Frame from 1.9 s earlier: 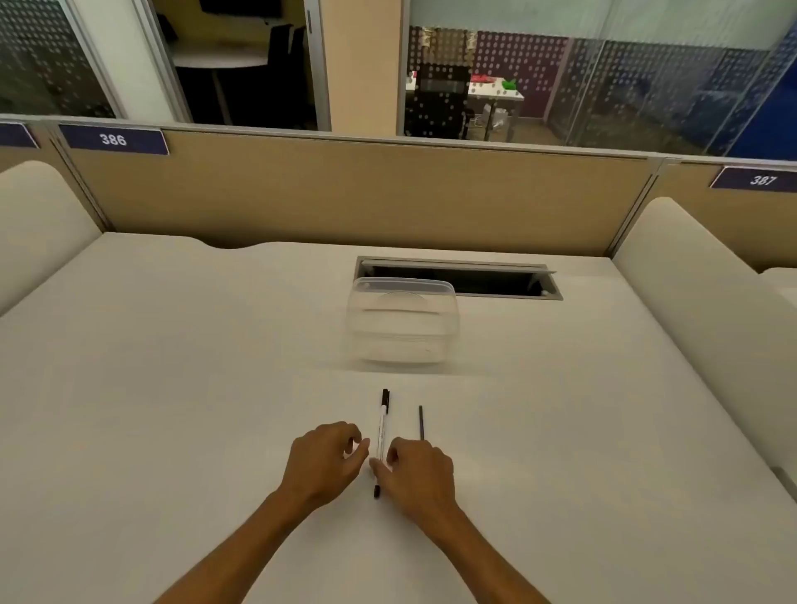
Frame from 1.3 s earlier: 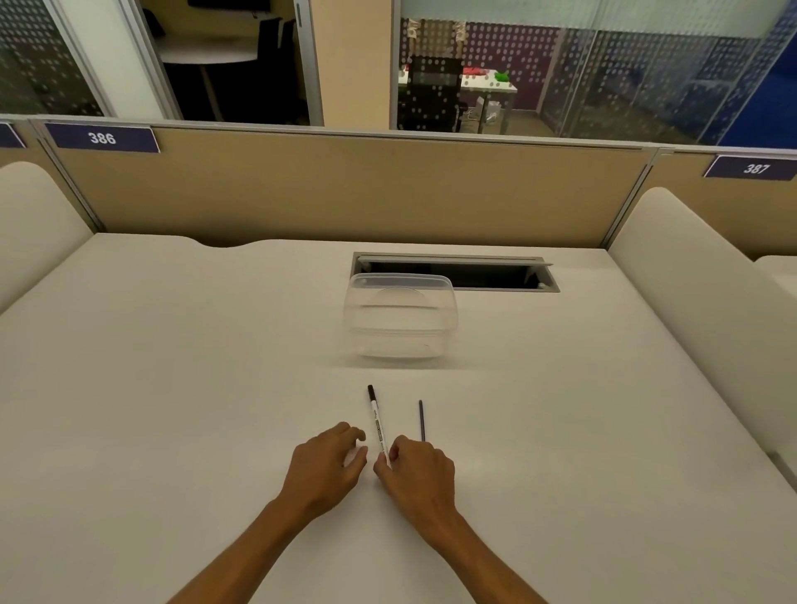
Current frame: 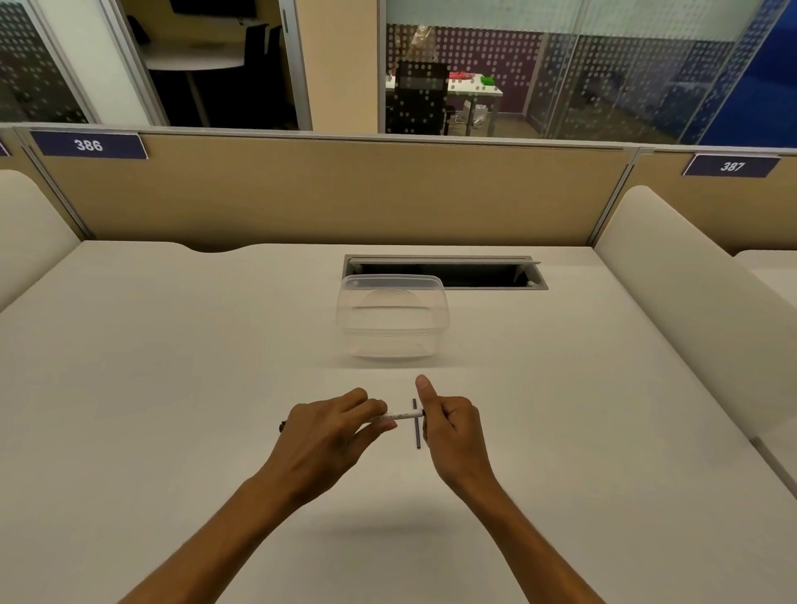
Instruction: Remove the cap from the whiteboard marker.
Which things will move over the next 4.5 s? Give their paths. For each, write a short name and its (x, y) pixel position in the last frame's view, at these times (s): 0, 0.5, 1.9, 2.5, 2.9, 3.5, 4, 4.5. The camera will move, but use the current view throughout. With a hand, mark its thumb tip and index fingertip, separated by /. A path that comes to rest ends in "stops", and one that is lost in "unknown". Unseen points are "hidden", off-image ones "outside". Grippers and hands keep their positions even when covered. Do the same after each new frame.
white whiteboard marker with black cap: (359, 420) (358, 410) (358, 374) (341, 361) (348, 364) (339, 363) (355, 366) (336, 353)
left hand: (392, 422)/(384, 417) (393, 415)/(379, 411) (403, 380)/(400, 379) (383, 391)/(379, 373) (402, 374)/(393, 375) (393, 390)/(379, 377) (405, 374)/(399, 393) (382, 376)/(376, 365)
right hand: (421, 380)/(434, 436) (421, 370)/(425, 427) (431, 326)/(435, 390) (423, 322)/(423, 378) (434, 308)/(435, 379) (427, 319)/(435, 382) (429, 322)/(431, 387) (422, 316)/(425, 383)

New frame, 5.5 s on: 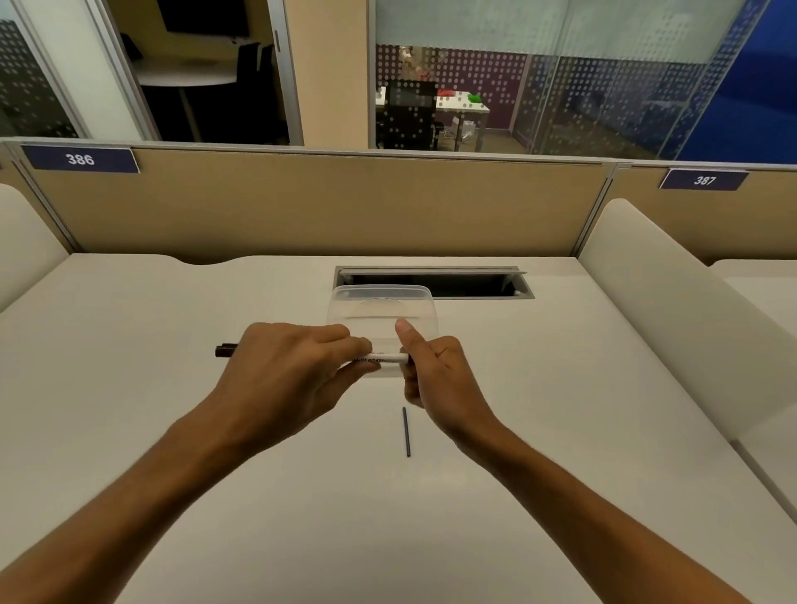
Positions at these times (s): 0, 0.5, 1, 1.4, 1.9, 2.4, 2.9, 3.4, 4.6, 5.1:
white whiteboard marker with black cap: (321, 355) (344, 396) (324, 371) (342, 383) (313, 362) (319, 393) (325, 386) (289, 370) (285, 364) (281, 361)
short black marker end cap: hidden hidden hidden hidden hidden hidden (405, 389) (393, 363) stops
left hand: (370, 376)/(359, 370) (382, 388)/(373, 419) (361, 397)/(353, 381) (380, 379)/(382, 400) (355, 383)/(355, 374) (400, 386)/(410, 364) (396, 383)/(432, 386) (381, 370)/(398, 361) (366, 367)/(366, 373) (366, 372)/(368, 369)
right hand: (401, 321)/(407, 377) (403, 350)/(418, 391) (397, 343)/(404, 394) (405, 335)/(407, 396) (396, 352)/(389, 391) (404, 329)/(401, 398) (422, 341)/(416, 385) (407, 332)/(402, 381) (395, 351)/(387, 362) (407, 335)/(397, 373)

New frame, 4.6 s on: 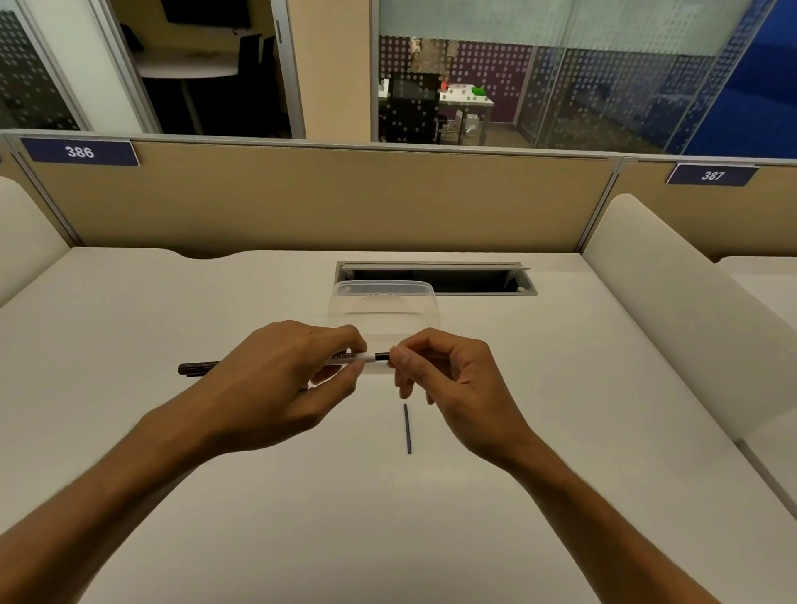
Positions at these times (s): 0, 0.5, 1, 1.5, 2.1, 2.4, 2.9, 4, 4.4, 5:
white whiteboard marker with black cap: (284, 362) (281, 359) (280, 355) (286, 358) (283, 362) (285, 363) (282, 368) (274, 382) (270, 382) (261, 392)
short black marker end cap: (385, 357) (391, 358) (388, 353) (397, 356) (390, 361) (395, 362) (388, 366) (384, 381) (381, 380) (380, 403)
left hand: (367, 366)/(366, 371) (367, 370)/(369, 368) (365, 367)/(369, 362) (372, 374)/(373, 365) (369, 378)/(373, 371) (371, 380)/(372, 374) (368, 383)/(372, 377) (357, 389)/(361, 386) (348, 386)/(353, 385) (335, 383)/(337, 387)
right hand: (396, 349)/(388, 361) (409, 333)/(399, 371) (393, 355)/(390, 348) (411, 335)/(396, 376) (393, 357)/(394, 349) (410, 340)/(398, 379) (390, 365)/(390, 361) (397, 384)/(394, 376) (401, 385)/(400, 378) (388, 416)/(390, 415)

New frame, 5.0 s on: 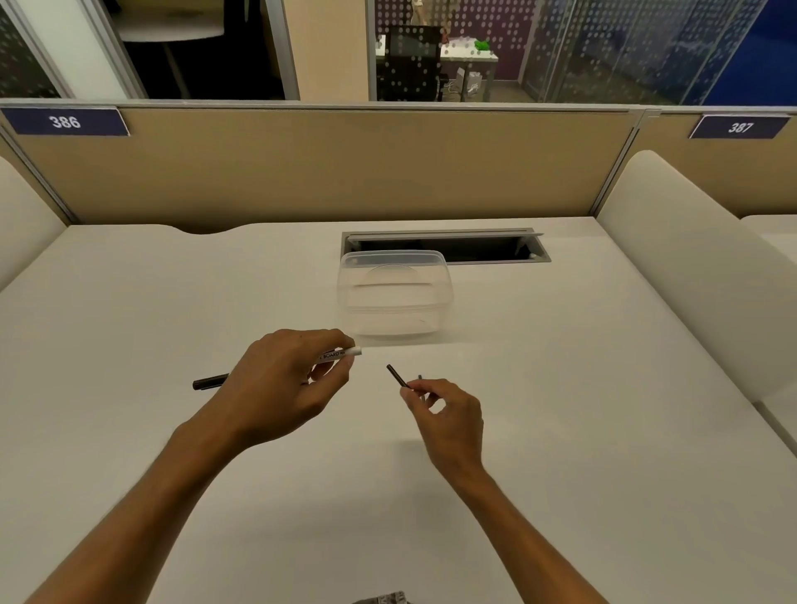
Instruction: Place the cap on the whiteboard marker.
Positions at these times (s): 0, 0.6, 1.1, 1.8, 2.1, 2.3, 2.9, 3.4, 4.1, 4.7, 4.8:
white whiteboard marker with black cap: (279, 369) (269, 379) (267, 381) (296, 384) (319, 380) (325, 376) (324, 395) (373, 351) (360, 370) (335, 401) (336, 399)
short black marker end cap: (397, 376) (386, 398) stops
left hand: (355, 357)/(357, 361) (343, 365)/(347, 368) (341, 365)/(345, 368) (352, 383)/(353, 391) (328, 381)/(335, 384) (327, 375)/(340, 374) (314, 386)/(315, 353) (276, 442)/(261, 401) (273, 449)/(260, 411) stops
right hand: (406, 389)/(408, 388) (383, 407)/(389, 406) (380, 407)/(390, 406) (365, 380)/(364, 373) (383, 376)/(381, 369) (390, 367)/(387, 364) (351, 396)/(349, 392) (377, 368)/(366, 375) (343, 396)/(345, 396) (334, 420)/(339, 411) (334, 418)/(340, 411)

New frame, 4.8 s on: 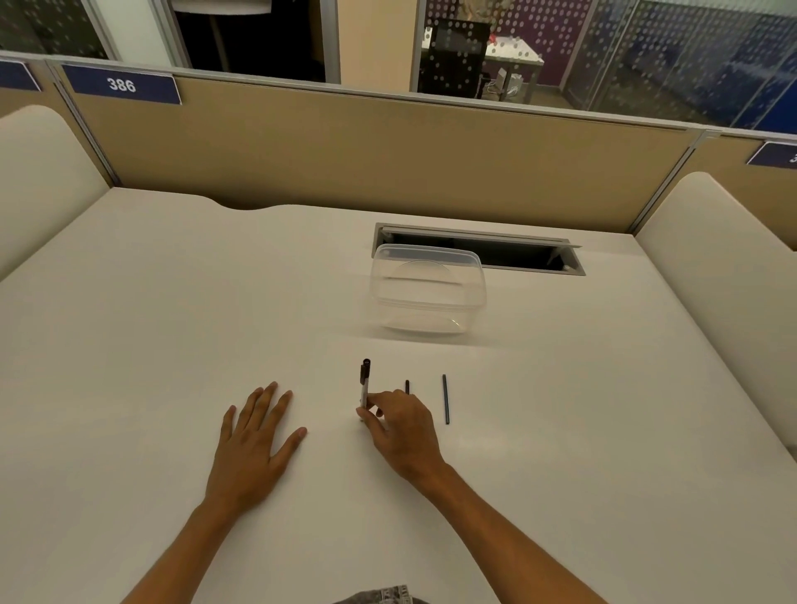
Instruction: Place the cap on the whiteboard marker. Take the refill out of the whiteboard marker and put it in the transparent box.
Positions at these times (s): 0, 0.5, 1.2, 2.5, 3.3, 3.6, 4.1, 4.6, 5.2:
white whiteboard marker with black cap: (364, 389) (362, 385) (367, 337) (361, 420) (315, 404) (313, 401) (325, 380) (324, 382) (333, 383)
thin dark blue refill: hidden hidden (360, 407) (365, 395) (365, 396) (364, 388) (414, 277) (399, 321) (399, 321)
left hand: (298, 430)/(286, 392) (298, 430)/(286, 392) (298, 430)/(287, 392) (330, 425)/(326, 386) (324, 400)/(326, 403) (321, 397)/(324, 399) (337, 376)/(341, 378) (335, 381)/(342, 379) (344, 382)/(349, 380)
right hand: (360, 407)/(365, 400) (358, 405)/(363, 401) (359, 364)/(363, 369) (368, 430)/(374, 428) (363, 384)/(371, 396) (365, 388)/(366, 395) (417, 277)/(418, 277) (439, 273)/(441, 267) (448, 398)/(462, 390)

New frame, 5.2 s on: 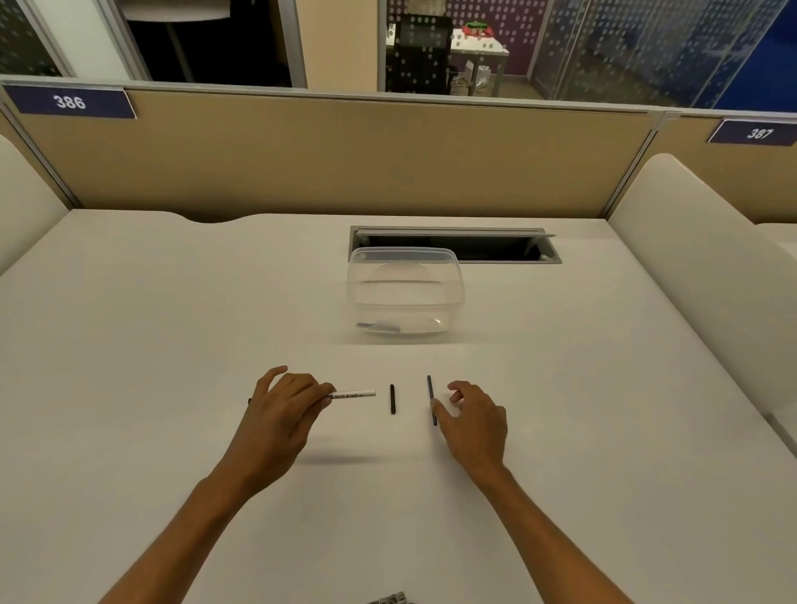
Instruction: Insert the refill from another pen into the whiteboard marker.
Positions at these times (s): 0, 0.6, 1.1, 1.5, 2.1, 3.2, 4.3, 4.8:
white whiteboard marker with black cap: (313, 397) (316, 397) (319, 397) (322, 392) (331, 397) (342, 395) (328, 398) (333, 399)
short black marker end cap: (392, 399) (392, 399) (392, 399) (392, 399) (392, 399) (392, 399) (404, 379) (405, 381)
thin dark blue refill: (432, 400) (431, 391) (418, 389) (413, 388) (413, 388) hidden hidden hidden
left hand: (323, 396)/(330, 393) (327, 396)/(335, 392) (333, 397)/(338, 391) (334, 395)/(340, 388) (345, 398)/(351, 393) (345, 397)/(358, 395) (337, 397)/(346, 398) (342, 400)/(349, 399)
right hand: (434, 400)/(447, 390) (438, 395)/(440, 404) (431, 393)/(428, 393) (429, 391)/(425, 390) (431, 383)/(422, 378) (420, 370)/(404, 374) (412, 391)/(414, 392) (420, 385)/(418, 379)

